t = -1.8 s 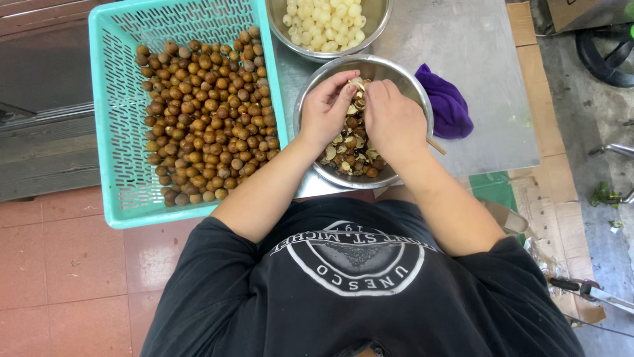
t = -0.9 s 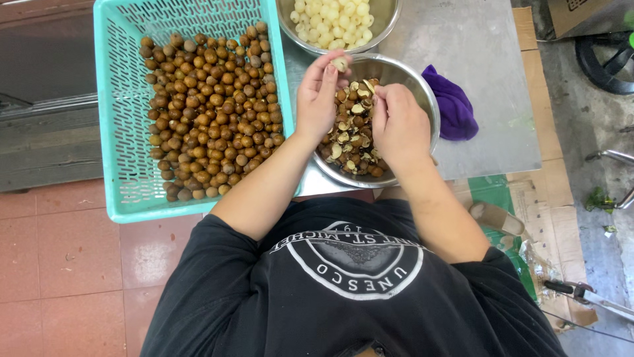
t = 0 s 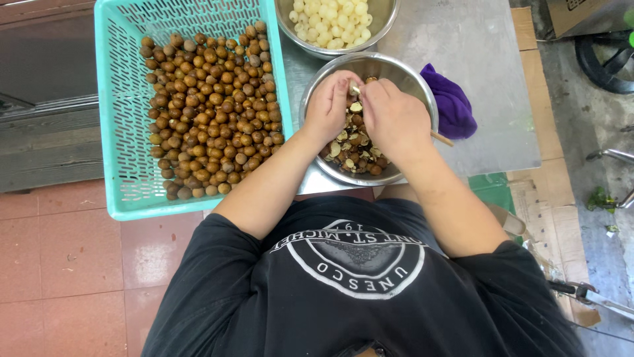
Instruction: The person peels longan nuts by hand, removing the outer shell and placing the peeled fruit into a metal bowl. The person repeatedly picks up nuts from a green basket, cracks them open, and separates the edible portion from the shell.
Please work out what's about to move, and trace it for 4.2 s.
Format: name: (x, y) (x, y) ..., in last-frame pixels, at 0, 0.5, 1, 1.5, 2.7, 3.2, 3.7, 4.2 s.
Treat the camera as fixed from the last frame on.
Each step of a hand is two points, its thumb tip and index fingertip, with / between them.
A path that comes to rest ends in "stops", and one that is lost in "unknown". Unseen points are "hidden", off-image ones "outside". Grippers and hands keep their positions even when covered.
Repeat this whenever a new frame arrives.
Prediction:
thin wooden-handled pitting tool: (439, 137) (452, 132) (453, 136) hidden (445, 129) (390, 75) (368, 81) (432, 121)
longan fruit: (354, 88) (363, 91) (359, 101) (357, 98) (369, 89) (367, 90) (352, 71) hidden
left hand: (344, 82)/(357, 86) (358, 88)/(361, 83) (355, 93)/(351, 109) (351, 82)/(354, 101) (358, 101)/(368, 79) (355, 96)/(361, 82) (348, 83)/(348, 60) (345, 88)/(349, 79)
right hand: (362, 98)/(369, 97) (373, 97)/(378, 93) (368, 112)/(370, 110) (365, 107)/(363, 111) (376, 93)/(378, 84) (381, 83)/(380, 86) (372, 94)/(369, 74) (369, 97)/(353, 73)

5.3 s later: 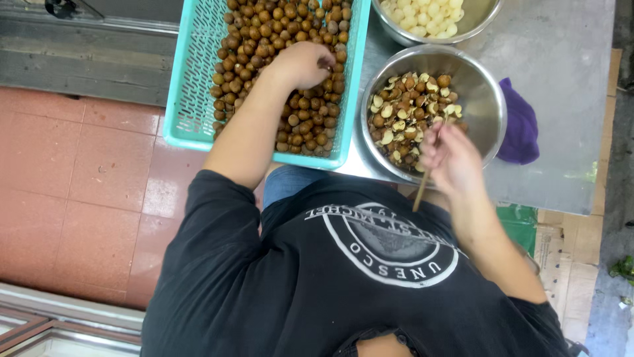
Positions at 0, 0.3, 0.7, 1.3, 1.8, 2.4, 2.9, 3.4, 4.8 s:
thin wooden-handled pitting tool: (427, 171) (420, 194) (455, 154) (531, 170) (535, 161) (489, 151) (450, 88) (452, 100) (495, 173)
longan fruit: hidden hidden (344, 52) (429, 87) (430, 92) (420, 81) (428, 94) (441, 87) (424, 103)
left hand: (325, 73)/(332, 62) (339, 90)/(342, 71) (343, 51)/(348, 39) (423, 73)/(440, 78) (428, 84)/(437, 90) (415, 65)/(424, 73) (428, 79)/(435, 97) (435, 87)/(447, 73) (431, 78)/(426, 99)
right hand: (445, 124)/(438, 130) (452, 155)/(442, 163) (477, 137)/(461, 123) (460, 112)/(461, 78) (450, 119)/(446, 86) (439, 99)/(439, 68) (457, 97)/(456, 79) (457, 110)/(456, 102) (443, 117)/(444, 116)

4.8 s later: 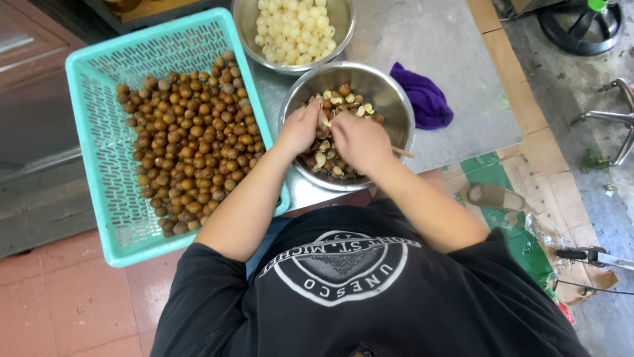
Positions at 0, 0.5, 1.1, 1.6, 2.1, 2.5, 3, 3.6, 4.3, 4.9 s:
thin wooden-handled pitting tool: (399, 151) (391, 148) (409, 136) (409, 137) (407, 136) (405, 131) (327, 137) (348, 117) (393, 125) (341, 114)
longan fruit: (324, 121) (315, 116) (327, 118) (325, 117) (321, 122) (320, 128) (325, 131) (320, 110) (325, 115) (311, 99)
left hand: (316, 101)/(324, 116) (303, 99)/(318, 111) (320, 113)/(324, 116) (315, 111)/(320, 113) (310, 106)/(321, 115) (314, 103)/(319, 142) (323, 108)/(324, 140) (314, 106)/(324, 110) (321, 119)/(327, 106) (305, 103)/(312, 91)
right hand: (334, 128)/(335, 127) (321, 124)/(327, 122) (334, 123)/(341, 120) (331, 125)/(337, 121) (331, 130)/(337, 126) (329, 134)/(335, 132) (332, 133)/(337, 140) (343, 126)/(348, 131) (328, 117)/(331, 113) (336, 122)/(340, 115)

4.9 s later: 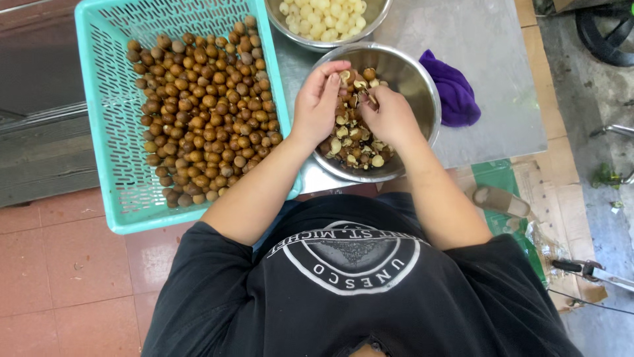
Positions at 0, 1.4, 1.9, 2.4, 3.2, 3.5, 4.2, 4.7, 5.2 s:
thin wooden-handled pitting tool: (371, 97) (463, 97) (463, 97) (470, 106) (417, 183) (395, 194) (380, 166) (388, 156) (389, 169)
purple cloth: (454, 91) (437, 72) (433, 73) (433, 73) (437, 96) stops
left hand: (337, 80)/(346, 68) (340, 85)/(337, 62) (338, 86)/(336, 69) (296, 56)/(287, 36) (364, 126)/(376, 97) (400, 147)/(410, 152) (378, 138)/(384, 162) (379, 144)/(417, 142) (391, 154)/(399, 172)
right hand: (363, 105)/(369, 99) (435, 85)/(446, 79) (432, 85)/(444, 77) (447, 87)/(441, 77) (440, 158)/(411, 140) (412, 155)/(388, 133) (392, 178)/(389, 199) (406, 173)/(390, 193) (403, 186)/(402, 203)

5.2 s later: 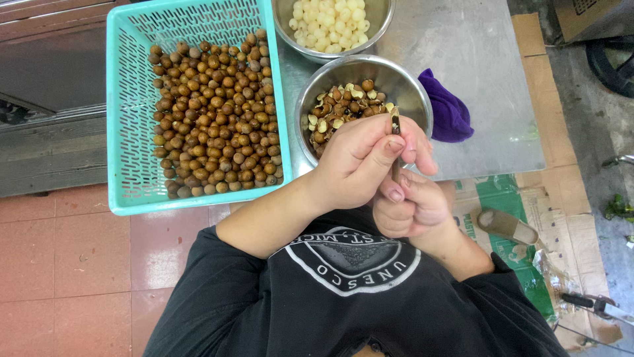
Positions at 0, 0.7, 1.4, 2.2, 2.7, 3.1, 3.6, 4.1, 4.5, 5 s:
thin wooden-handled pitting tool: (396, 159) (451, 118) (418, 129) (399, 137) (394, 138) (402, 136) (391, 140) (381, 145) (376, 119) (469, 139)
longan fruit: hidden hidden hidden hidden hidden hidden hidden hidden (337, 92) (367, 102)
left hand: (401, 138)/(406, 159) (242, 171)/(249, 115) (255, 106)/(255, 84) (250, 156)/(255, 146) (313, 111)/(320, 93) (281, 115)/(284, 100) (265, 141)/(266, 134) (282, 138)/(278, 132) (328, 100)/(337, 79) (360, 100)/(372, 90)
right hand: (407, 180)/(405, 196) (455, 129)/(447, 120) (421, 126)/(417, 109) (408, 124)/(395, 126) (401, 129)/(389, 125) (409, 121)/(396, 120) (396, 124)/(384, 121) (384, 129)/(372, 121) (375, 128)/(373, 112) (390, 116)/(379, 90)

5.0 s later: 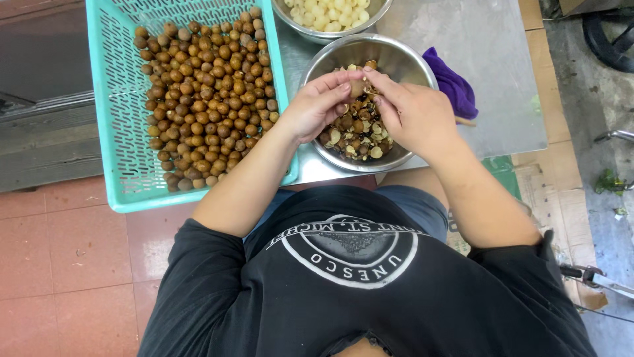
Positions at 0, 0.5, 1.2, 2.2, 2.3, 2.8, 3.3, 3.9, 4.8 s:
thin wooden-handled pitting tool: (463, 121) (466, 119) (429, 131) (370, 97) (368, 96) (438, 146) (447, 138) (442, 138) (371, 109)
longan fruit: (356, 87) (356, 95) (351, 95) (357, 91) (357, 90) (352, 101) (354, 97) (353, 106) (351, 89)
left hand: (347, 86)/(361, 73) (351, 92)/(363, 86) (347, 88)/(356, 90) (352, 95)/(358, 76) (353, 94)/(359, 75) (346, 88)/(350, 102) (353, 103)/(357, 89) (347, 92)/(343, 119) (347, 87)/(350, 88)
right hand: (379, 101)/(366, 74) (378, 110)/(359, 86) (364, 107)/(353, 86) (375, 105)/(372, 99) (373, 102)/(371, 95) (360, 115)/(365, 110) (371, 108)/(374, 103) (363, 118)/(363, 111) (373, 112)/(371, 116)

